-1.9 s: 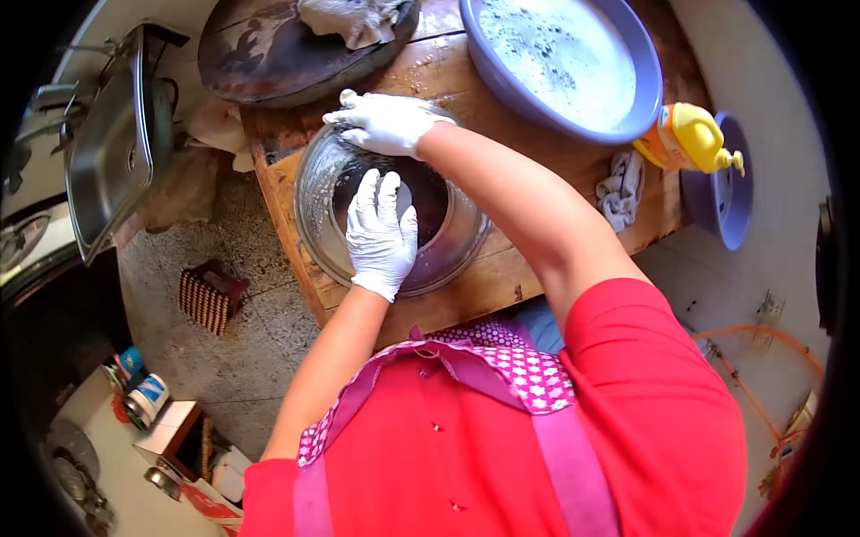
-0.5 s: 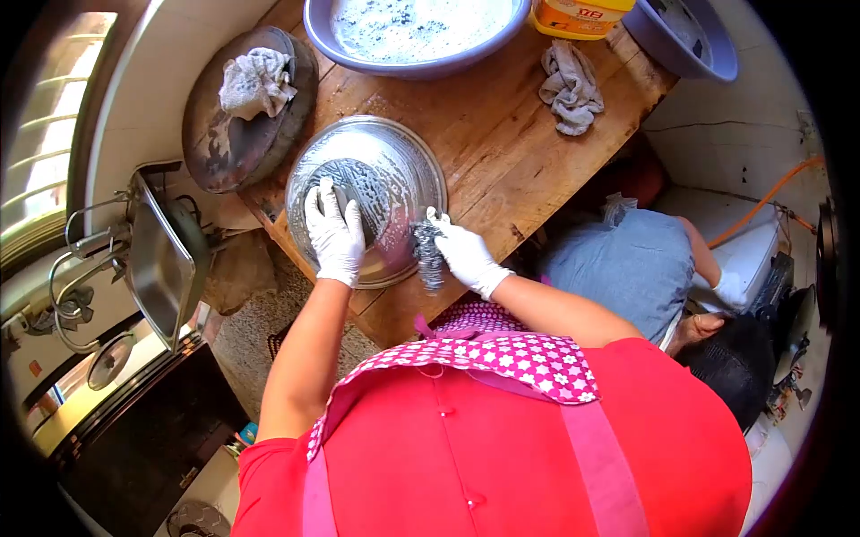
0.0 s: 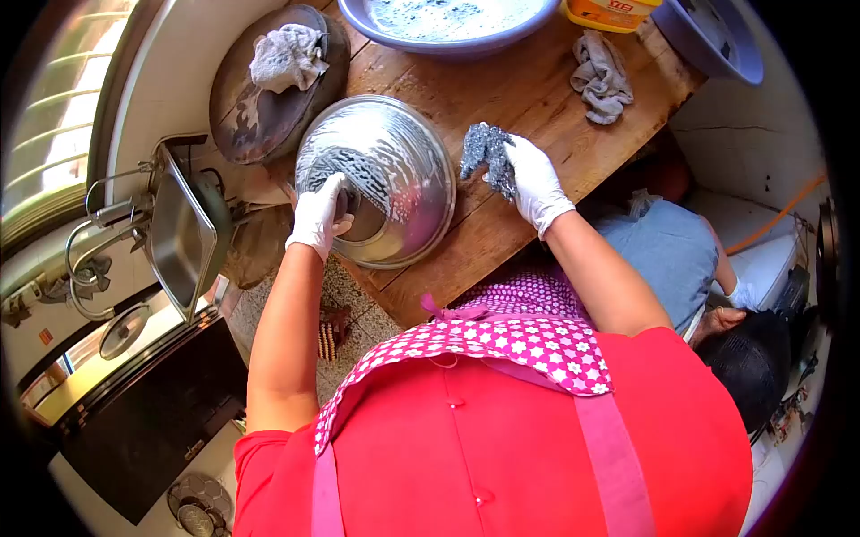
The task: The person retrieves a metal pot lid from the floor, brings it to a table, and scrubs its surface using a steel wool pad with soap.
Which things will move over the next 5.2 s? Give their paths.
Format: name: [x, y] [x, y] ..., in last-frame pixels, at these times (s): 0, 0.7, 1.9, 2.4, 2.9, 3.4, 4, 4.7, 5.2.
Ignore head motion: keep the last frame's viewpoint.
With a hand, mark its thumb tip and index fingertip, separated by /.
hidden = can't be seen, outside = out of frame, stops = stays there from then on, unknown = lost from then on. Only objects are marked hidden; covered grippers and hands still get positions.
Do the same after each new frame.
round metal pot lid with knob: [375, 183] [427, 196] [418, 195] [416, 194] [418, 191] [419, 193] [421, 190] [412, 178] [408, 173]
steel wool pad: [488, 156] [395, 142] [452, 228] [493, 172] [481, 141] [467, 132] [494, 160] [412, 106] [361, 107]
left hand: [341, 172]/[343, 190] [399, 192]/[410, 200] [394, 183]/[386, 160] [390, 188]/[385, 166] [391, 185]/[388, 164] [391, 180]/[386, 159] [391, 170]/[385, 150] [389, 165]/[381, 146] [393, 169]/[364, 144]
right hand: [500, 142]/[487, 135] [415, 159]/[395, 151] [456, 254]/[439, 228] [482, 194]/[491, 158] [482, 148]/[474, 126] [464, 135]/[467, 121] [486, 152]/[493, 141] [423, 123]/[417, 116] [386, 120]/[357, 114]

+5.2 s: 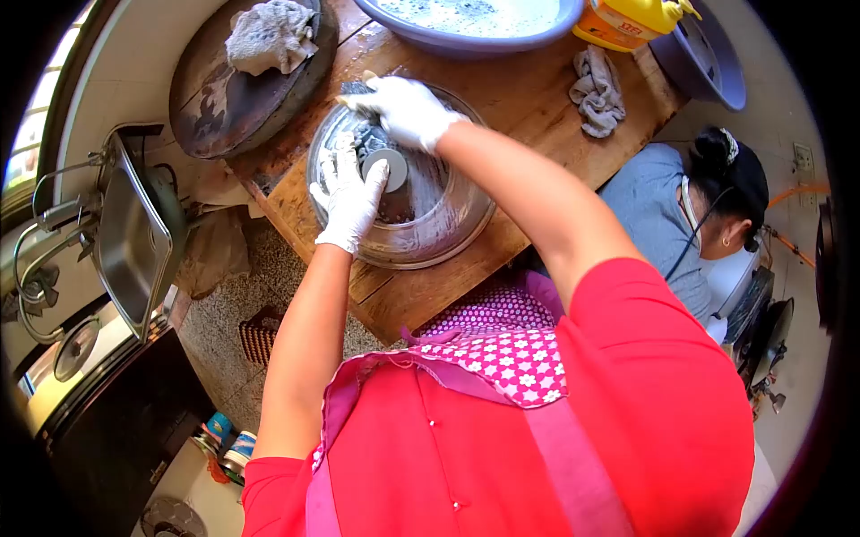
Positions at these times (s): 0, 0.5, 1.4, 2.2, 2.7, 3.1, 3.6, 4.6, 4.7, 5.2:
round metal pot lid with knob: [402, 175] [400, 166] [383, 164] [372, 170] [377, 169] [376, 173] [354, 193] [379, 179] stops
steel wool pad: [357, 97] [364, 93] [376, 89] [374, 93] [375, 88] [362, 101] [341, 123] [296, 179] [296, 165] [301, 193]
left hand: [387, 169]/[351, 139] [419, 155]/[398, 145] [404, 169]/[397, 158] [402, 167]/[395, 159] [402, 168]/[396, 161] [410, 167]/[394, 151] [337, 185]/[336, 163] [307, 183]/[306, 173] [309, 173]/[307, 166] [311, 189]/[312, 189]
right hand: [384, 113]/[351, 104] [367, 103]/[351, 90] [374, 97]/[378, 105] [369, 95]/[378, 98] [376, 97]/[377, 103] [302, 183]/[311, 176] [343, 96]/[323, 111] [396, 132]/[400, 99] [385, 148]/[374, 115] [382, 146]/[370, 119]

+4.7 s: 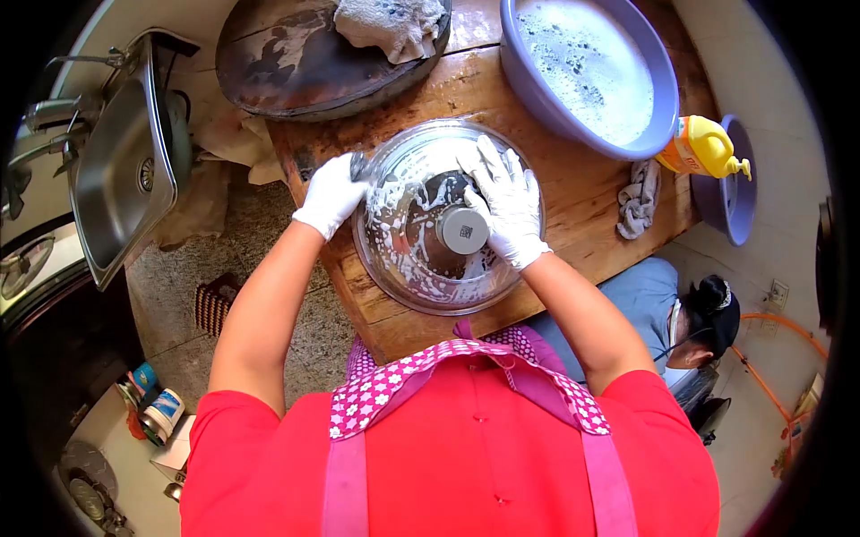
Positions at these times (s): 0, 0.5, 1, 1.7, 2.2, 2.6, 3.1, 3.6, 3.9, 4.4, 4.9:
steel wool pad: [357, 166] [353, 200] [369, 190] [427, 138] [381, 177] [374, 184] [441, 126] [369, 215] [371, 185] [371, 182] [406, 280]
left hand: [371, 181]/[368, 171] [369, 201]/[365, 199] [379, 194]/[378, 195] [424, 142]/[424, 140] [382, 180]/[381, 174] [378, 188]/[377, 186] [428, 126]/[434, 122] [372, 219]/[363, 205] [373, 190]/[365, 180] [368, 192]/[360, 179] [401, 280]/[388, 275]
right hand: [467, 195]/[468, 156] [467, 192]/[463, 158] [445, 237]/[457, 237] [447, 240]/[457, 240] [448, 234]/[457, 235] [448, 229]/[458, 230] [448, 228]/[458, 229] [446, 228]/[456, 228] [452, 214]/[462, 215] [452, 206]/[461, 196] [451, 203]/[460, 193]

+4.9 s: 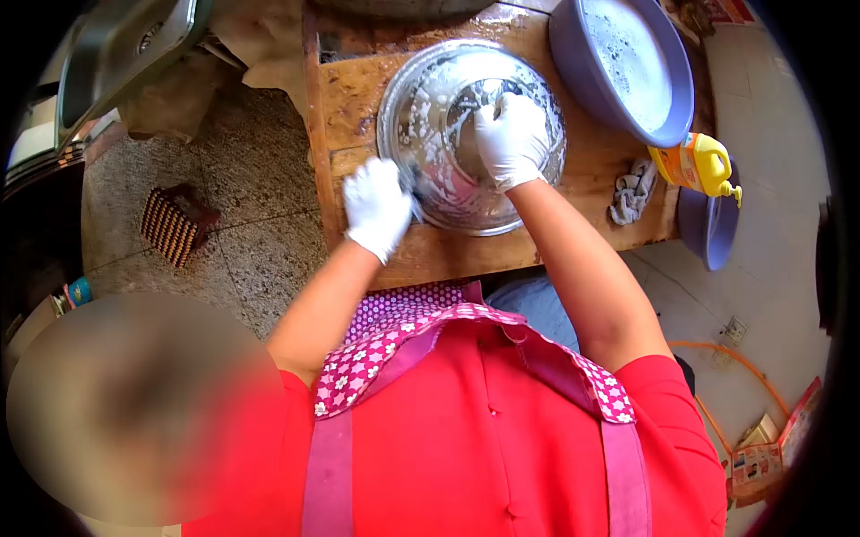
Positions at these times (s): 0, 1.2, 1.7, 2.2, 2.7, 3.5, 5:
steel wool pad: [406, 184] [462, 240] [415, 195] [393, 155] [401, 169] [415, 138] [470, 87]
left hand: [400, 182]/[388, 174] [457, 239]/[457, 233] [421, 208]/[401, 169] [398, 153]/[390, 147] [405, 165]/[395, 162] [425, 144]/[424, 128] [474, 90]/[486, 74]
right hand: [486, 109]/[495, 105] [485, 104]/[497, 109] [488, 105]/[499, 106] [490, 104]/[499, 108] [494, 105]/[504, 106] [489, 116]/[500, 113] [483, 123]/[491, 128]

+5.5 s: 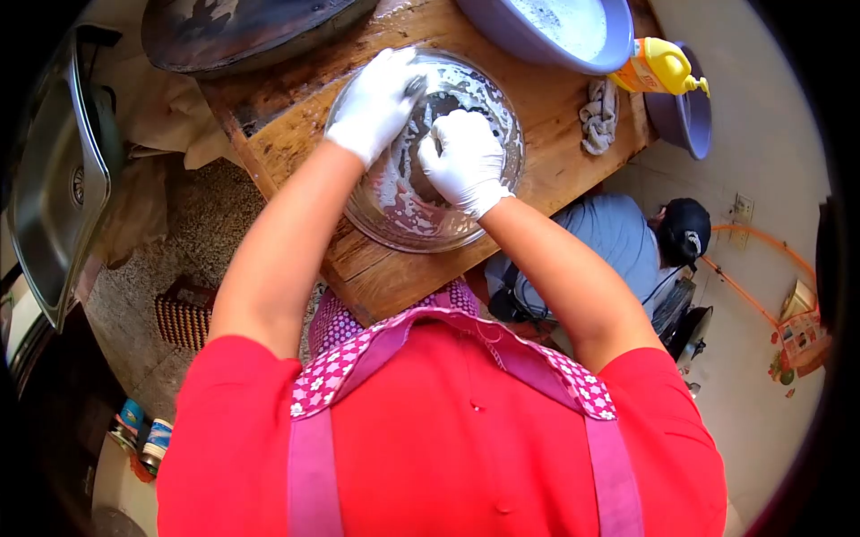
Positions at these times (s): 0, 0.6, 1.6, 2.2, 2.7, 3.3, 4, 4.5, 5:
round metal pot lid with knob: [425, 150] [429, 149] [435, 149] [444, 144] [449, 142] [455, 142] stops
steel wool pad: [414, 86] [420, 110] [325, 144] [355, 102] [372, 85] [411, 61] [440, 59] [377, 76] [351, 117]
left hand: [423, 86]/[423, 72] [420, 111]/[430, 88] [363, 135]/[347, 135] [383, 118]/[365, 105] [394, 102]/[375, 93] [424, 74]/[400, 59] [448, 80]/[431, 57] [395, 96]/[377, 83] [379, 137]/[366, 134]

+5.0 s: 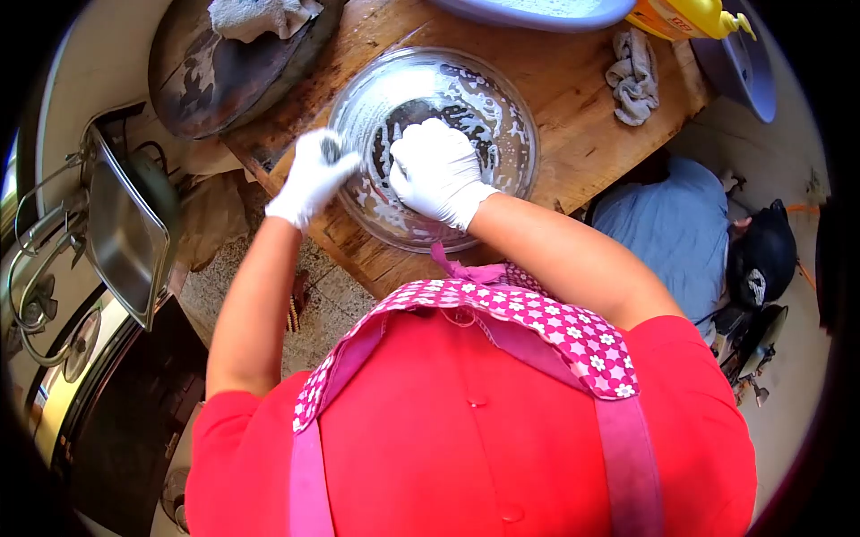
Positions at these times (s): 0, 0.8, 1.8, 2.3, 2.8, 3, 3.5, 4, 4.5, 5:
round metal pot lid with knob: [433, 149] [426, 151] [424, 187] [422, 162] [408, 162] [406, 162] [406, 165] [409, 163] [414, 160] [434, 150]
steel wool pad: [331, 149] [339, 127] [422, 196] [495, 160] [464, 82] [421, 81] [434, 87] [479, 98] [475, 118] [469, 204]
left hand: [361, 160]/[350, 159] [364, 135]/[349, 127] [419, 207]/[415, 174] [450, 175]/[433, 144] [452, 175]/[435, 139] [452, 174]/[434, 139] [451, 174]/[433, 139] [452, 174]/[436, 139] [446, 168]/[430, 135] [448, 166]/[433, 136]
right hand: [397, 167]/[406, 161] [397, 168]/[405, 162] [421, 226]/[400, 169] [488, 164]/[481, 149] [459, 84]/[463, 91] [415, 85]/[420, 84] [438, 83]/[440, 91] [470, 99]/[473, 92] [466, 123]/[468, 122] [477, 215]/[462, 209]

